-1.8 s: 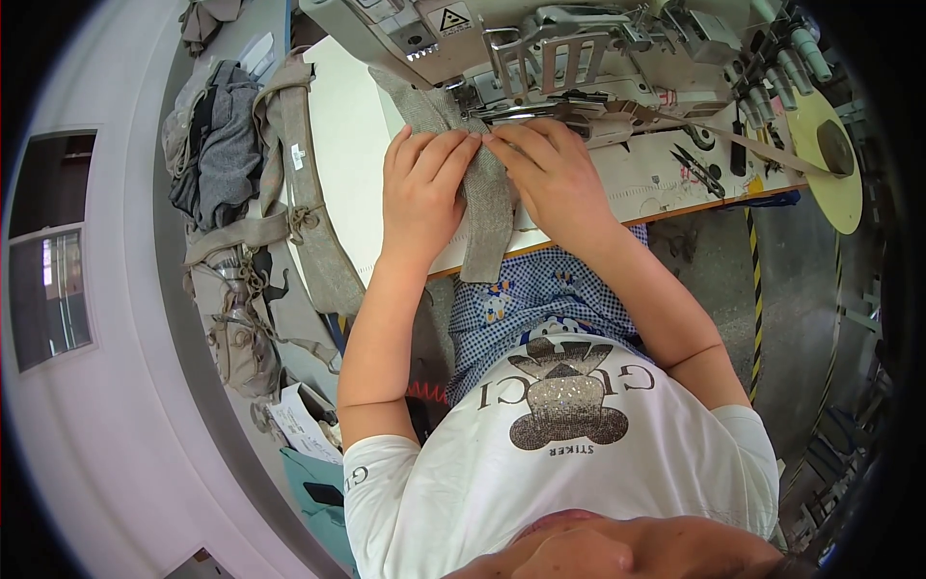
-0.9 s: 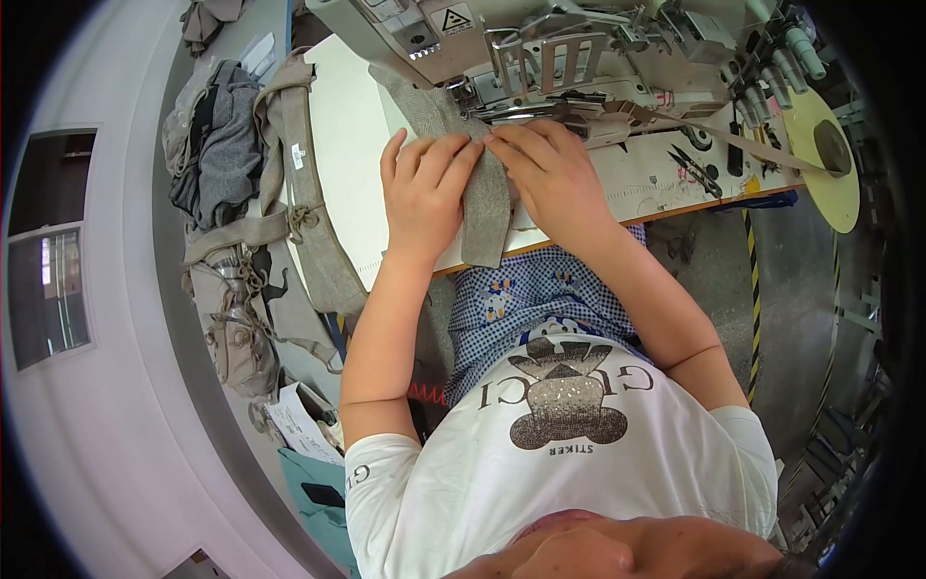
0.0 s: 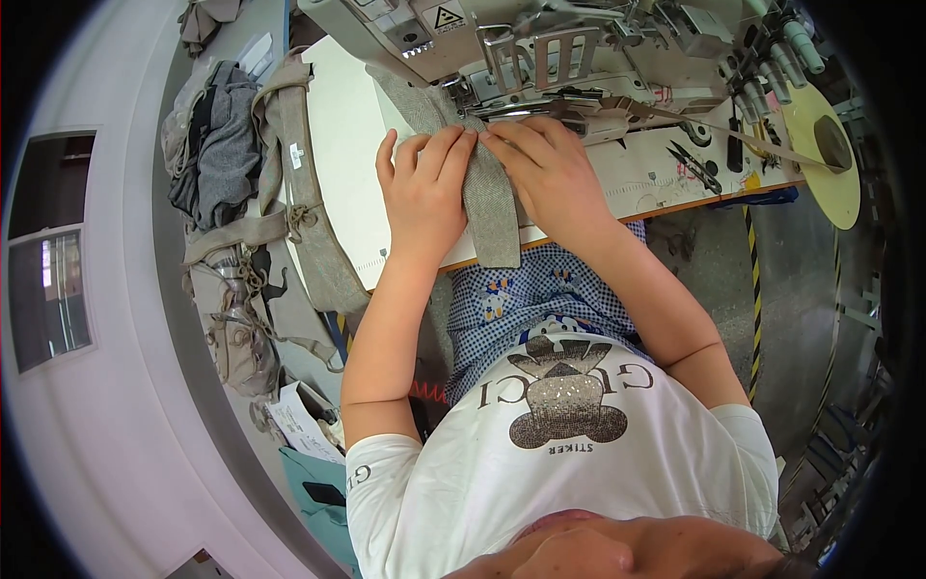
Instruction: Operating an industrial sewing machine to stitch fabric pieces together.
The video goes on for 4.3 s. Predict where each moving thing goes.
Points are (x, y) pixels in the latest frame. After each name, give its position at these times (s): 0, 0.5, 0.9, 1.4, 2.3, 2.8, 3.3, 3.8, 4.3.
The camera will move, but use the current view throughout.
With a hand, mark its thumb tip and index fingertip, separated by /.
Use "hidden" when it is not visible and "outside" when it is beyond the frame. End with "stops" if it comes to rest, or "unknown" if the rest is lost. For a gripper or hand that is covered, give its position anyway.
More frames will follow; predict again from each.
grey knit fabric strip: (476, 151) (474, 147) (470, 140) (466, 139) (456, 130) (444, 133) (445, 133) (448, 130) (442, 120)
left hand: (450, 167)/(469, 133) (451, 161)/(465, 127) (462, 163)/(472, 142) (460, 161)/(470, 138) (458, 161)/(463, 137) (449, 180)/(459, 159) (454, 180)/(472, 149) (447, 178)/(471, 142) (442, 169)/(465, 128)
right hand: (514, 171)/(487, 134) (515, 170)/(486, 135) (515, 171)/(486, 134) (514, 169)/(486, 135) (511, 169)/(484, 133) (497, 178)/(482, 134) (509, 170)/(483, 136) stops

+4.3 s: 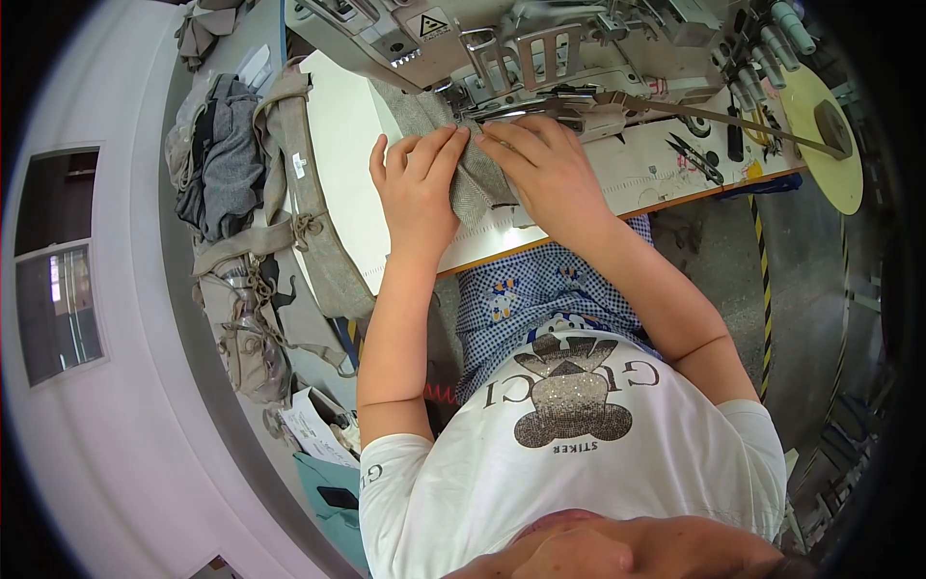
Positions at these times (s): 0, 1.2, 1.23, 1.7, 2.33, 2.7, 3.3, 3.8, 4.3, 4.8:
grey knit fabric strip: (440, 124) (437, 124) (437, 124) (428, 117) (431, 120) (427, 114) (426, 114) (418, 109) (413, 107) (410, 103)
left hand: (442, 173)/(463, 131) (453, 178)/(469, 142) (453, 179)/(469, 142) (458, 184)/(465, 131) (461, 177)/(472, 147) (462, 168)/(467, 137) (465, 167)/(468, 143) (467, 160)/(461, 133) stops

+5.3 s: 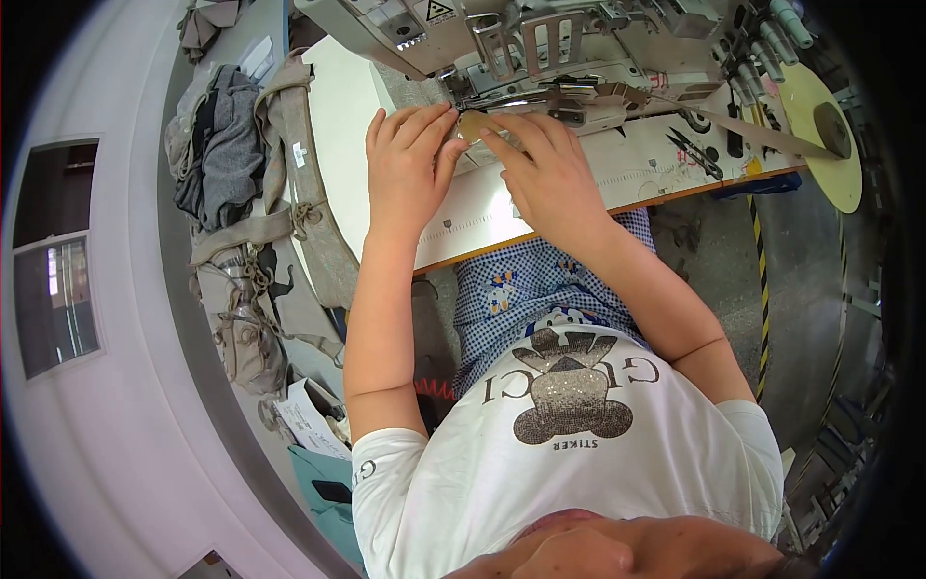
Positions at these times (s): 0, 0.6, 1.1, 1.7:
grey knit fabric strip: (411, 90) (405, 86) (396, 70) (393, 56)
left hand: (463, 143)/(453, 114) (461, 137)/(451, 105) (465, 131)/(455, 100) (405, 85)/(409, 72)
right hand: (515, 173)/(488, 131) (532, 189)/(509, 157) (623, 184)/(607, 160) (717, 173)/(718, 152)

